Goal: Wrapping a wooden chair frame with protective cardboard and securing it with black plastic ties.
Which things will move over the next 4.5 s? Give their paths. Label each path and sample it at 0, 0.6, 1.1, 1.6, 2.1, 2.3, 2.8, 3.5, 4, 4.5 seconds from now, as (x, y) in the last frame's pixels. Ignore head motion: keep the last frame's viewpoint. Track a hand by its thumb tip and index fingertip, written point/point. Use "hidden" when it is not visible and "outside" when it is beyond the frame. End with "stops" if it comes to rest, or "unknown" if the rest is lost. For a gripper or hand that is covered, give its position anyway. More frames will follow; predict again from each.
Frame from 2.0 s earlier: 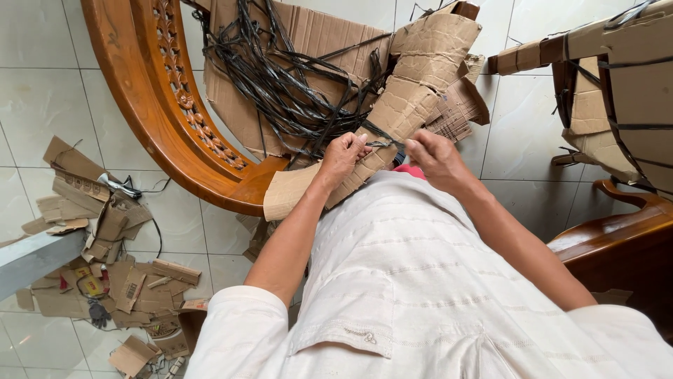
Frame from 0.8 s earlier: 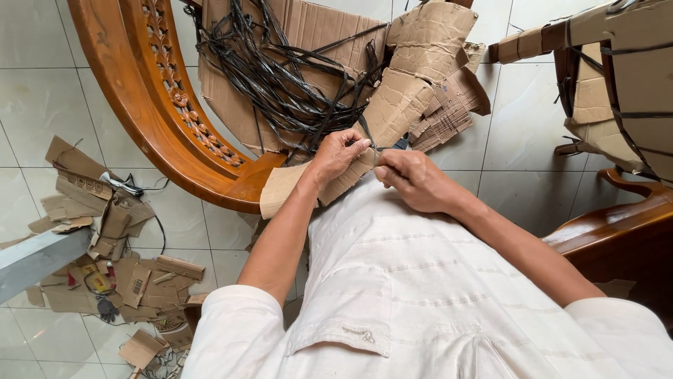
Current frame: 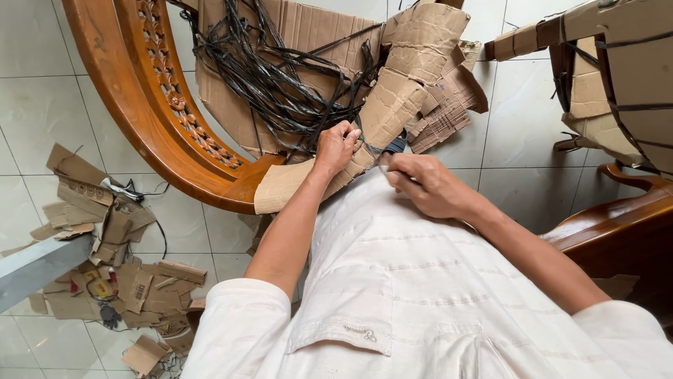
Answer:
black plastic tie: (370, 147) (377, 147) (377, 144) (376, 144) (371, 140) (371, 140) (375, 142) (385, 130) (380, 127) (376, 121)
left hand: (360, 132)/(359, 139) (353, 123)/(352, 136) (362, 118)/(363, 130) (363, 115)/(365, 128) (337, 123)/(345, 133) (350, 149)/(355, 142) (372, 129)/(374, 131) (385, 130)/(381, 126) (386, 131)/(387, 135) (381, 126)/(384, 133)
right hand: (390, 174)/(393, 184) (453, 184)/(455, 197) (456, 130)/(452, 145) (391, 156)/(400, 161) (397, 154)/(406, 170) (397, 152)/(409, 171) (400, 151)/(414, 169) (405, 141)/(416, 153) (380, 102)/(381, 116) (383, 132)/(381, 126)

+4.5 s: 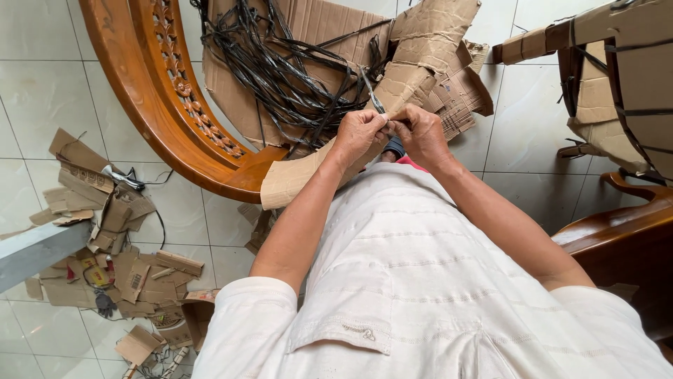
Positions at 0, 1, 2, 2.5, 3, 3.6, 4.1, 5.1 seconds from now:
black plastic tie: (383, 114) (379, 119) (381, 120) (382, 122) (383, 122) (386, 132) stops
left hand: (387, 118)/(390, 126) (384, 133)/(375, 104) (380, 133)/(384, 131) (386, 136)/(385, 128) (385, 134)/(383, 132) (369, 141)/(367, 140) (344, 190)/(325, 169) (301, 203)/(285, 179)
right hand: (389, 125)/(388, 119) (387, 129)/(385, 120) (386, 131)/(388, 139) (389, 129)/(389, 133) (390, 127)/(393, 130) (407, 121)/(415, 133) (420, 147)/(419, 152) (464, 166)/(462, 171)

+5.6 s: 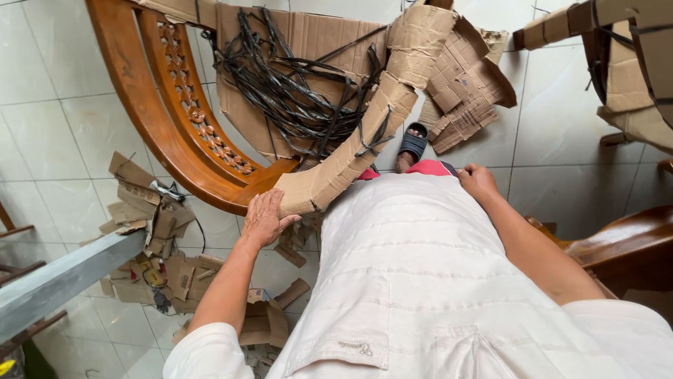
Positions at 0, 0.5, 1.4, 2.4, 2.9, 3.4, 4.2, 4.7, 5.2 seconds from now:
creased brown cardboard sheet: (463, 84) (463, 84) (463, 84) (485, 49) (468, 57) (476, 47) (483, 180) (401, 276) (316, 159)
left hand: (299, 217)/(282, 194) (300, 217)/(287, 188) (424, 86)/(404, 59) (398, 118)/(372, 102) unknown
right hand: (458, 171)/(462, 173) (451, 203)/(452, 206) (493, 220)/(489, 223) (511, 97)/(510, 93) (493, 94)/(509, 81) (483, 111)/(482, 115) (527, 206)/(520, 212) (437, 314)/(426, 306) (461, 240)/(420, 239)

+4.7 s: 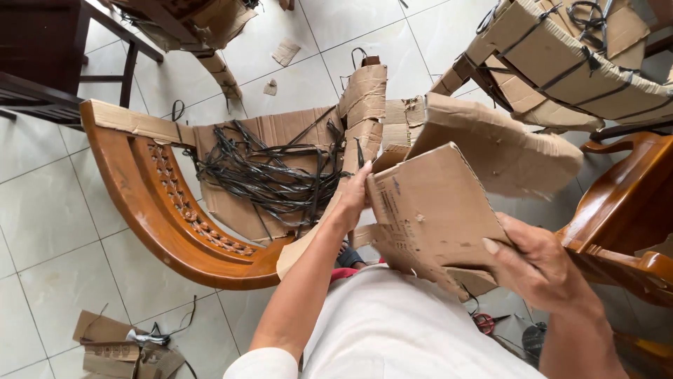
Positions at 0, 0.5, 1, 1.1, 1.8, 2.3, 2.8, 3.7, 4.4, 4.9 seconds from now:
creased brown cardboard sheet: (447, 200) (326, 178) (283, 235) (282, 242) (295, 270) (268, 266) (238, 259) (256, 267) (255, 269) (259, 261)
left hand: (369, 164)/(378, 168) (318, 161)/(348, 149) (287, 192)/(310, 176) (281, 206)/(302, 189) (269, 283)/(280, 263) (223, 324)/(233, 303) (224, 311)/(234, 296) (239, 301)/(252, 301) (262, 292)/(280, 293) (277, 263)/(263, 257)
right hand: (492, 240)/(478, 243) (477, 152)/(444, 180) (374, 214)/(363, 217) (374, 217)/(362, 214) (356, 267)/(327, 249) (324, 249)/(298, 232) (294, 233)/(272, 218) (309, 225)/(298, 220) (317, 277)/(293, 259) (317, 274)/(297, 260)

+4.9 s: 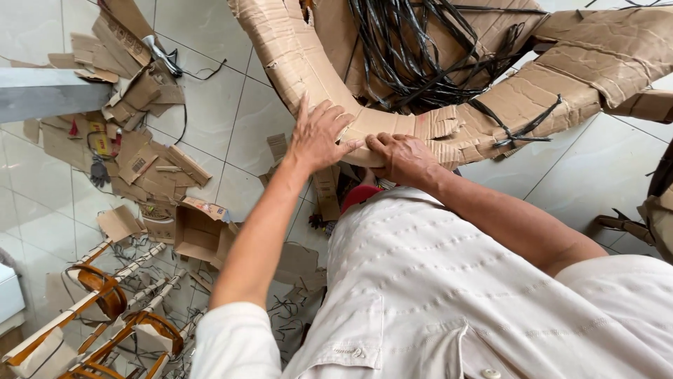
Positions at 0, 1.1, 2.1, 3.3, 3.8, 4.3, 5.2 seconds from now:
creased brown cardboard sheet: (347, 118) (334, 117) (338, 113) (330, 107) (337, 114) stops
left hand: (358, 135)/(348, 114) (315, 140)/(314, 110) (286, 118)/(309, 101) (276, 80)/(291, 75) (297, 123)/(305, 97) (289, 125)/(313, 100) (289, 120)/(314, 100)
right hand: (375, 172)/(370, 144) (370, 150)/(375, 137) (328, 161)/(337, 136) (340, 150)/(342, 137) (341, 159)/(352, 140) (345, 139)/(358, 127) (425, 70)/(435, 64)

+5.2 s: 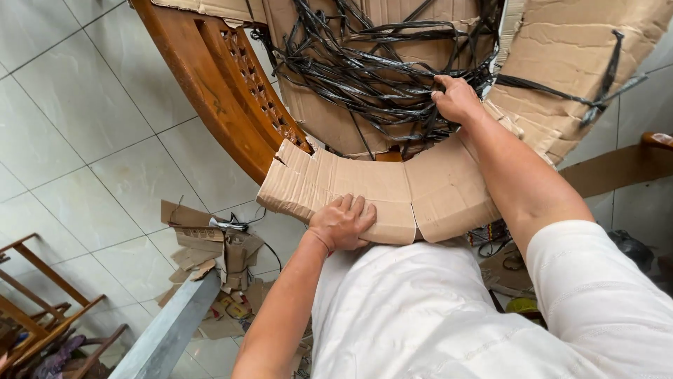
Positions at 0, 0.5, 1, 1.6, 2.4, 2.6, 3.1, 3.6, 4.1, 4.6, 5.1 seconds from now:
creased brown cardboard sheet: (400, 198) (403, 196) (409, 207) (396, 209) (399, 220) (401, 221) (404, 229) (402, 227) (398, 229) (401, 236) (398, 230)
black plastic tie: hidden (436, 73) (469, 130) (388, 211) (378, 234) (378, 245) (414, 272) (406, 253) (388, 255) (384, 253) (381, 252)
left hand: (368, 238)/(373, 208) (371, 237)/(372, 205) (375, 246)/(374, 213) (372, 233)/(391, 199) (370, 235)/(371, 221) (374, 238)/(383, 224) (381, 235)/(379, 229) (378, 231)/(373, 226) (377, 230)/(370, 225) (379, 236)/(367, 230) (387, 228)/(373, 223)
right hand: (434, 94)/(436, 78) (434, 75)/(443, 64) (478, 125)/(486, 116) (387, 216)/(390, 202) (371, 249)/(365, 241) (400, 264)/(381, 260) (458, 318)/(438, 313) (419, 287)/(430, 285) (394, 274)/(396, 272) (380, 288)/(389, 265) (383, 276)/(370, 275)

